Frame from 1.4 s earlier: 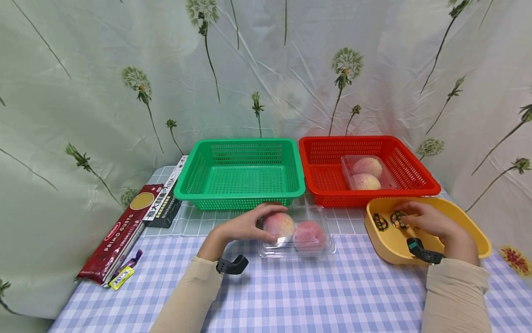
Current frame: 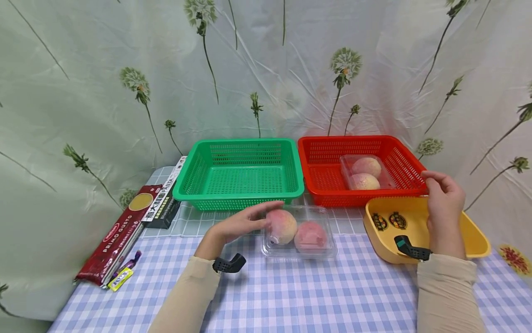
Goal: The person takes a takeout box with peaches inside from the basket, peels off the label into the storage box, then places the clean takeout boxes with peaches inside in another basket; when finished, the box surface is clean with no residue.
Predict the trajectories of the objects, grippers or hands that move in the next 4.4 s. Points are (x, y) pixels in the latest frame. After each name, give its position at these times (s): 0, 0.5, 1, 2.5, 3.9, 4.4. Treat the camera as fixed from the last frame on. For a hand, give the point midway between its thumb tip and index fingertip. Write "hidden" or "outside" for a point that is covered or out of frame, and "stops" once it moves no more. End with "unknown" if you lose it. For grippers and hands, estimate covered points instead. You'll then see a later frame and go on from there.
clear plastic takeout box with two peaches: (298, 233) (298, 236) (299, 241) (322, 164) (340, 167) (334, 172)
left hand: (276, 215) (276, 213) (281, 219) (299, 154) (333, 160) (333, 164)
right hand: (426, 174) (421, 180) (419, 182) stops

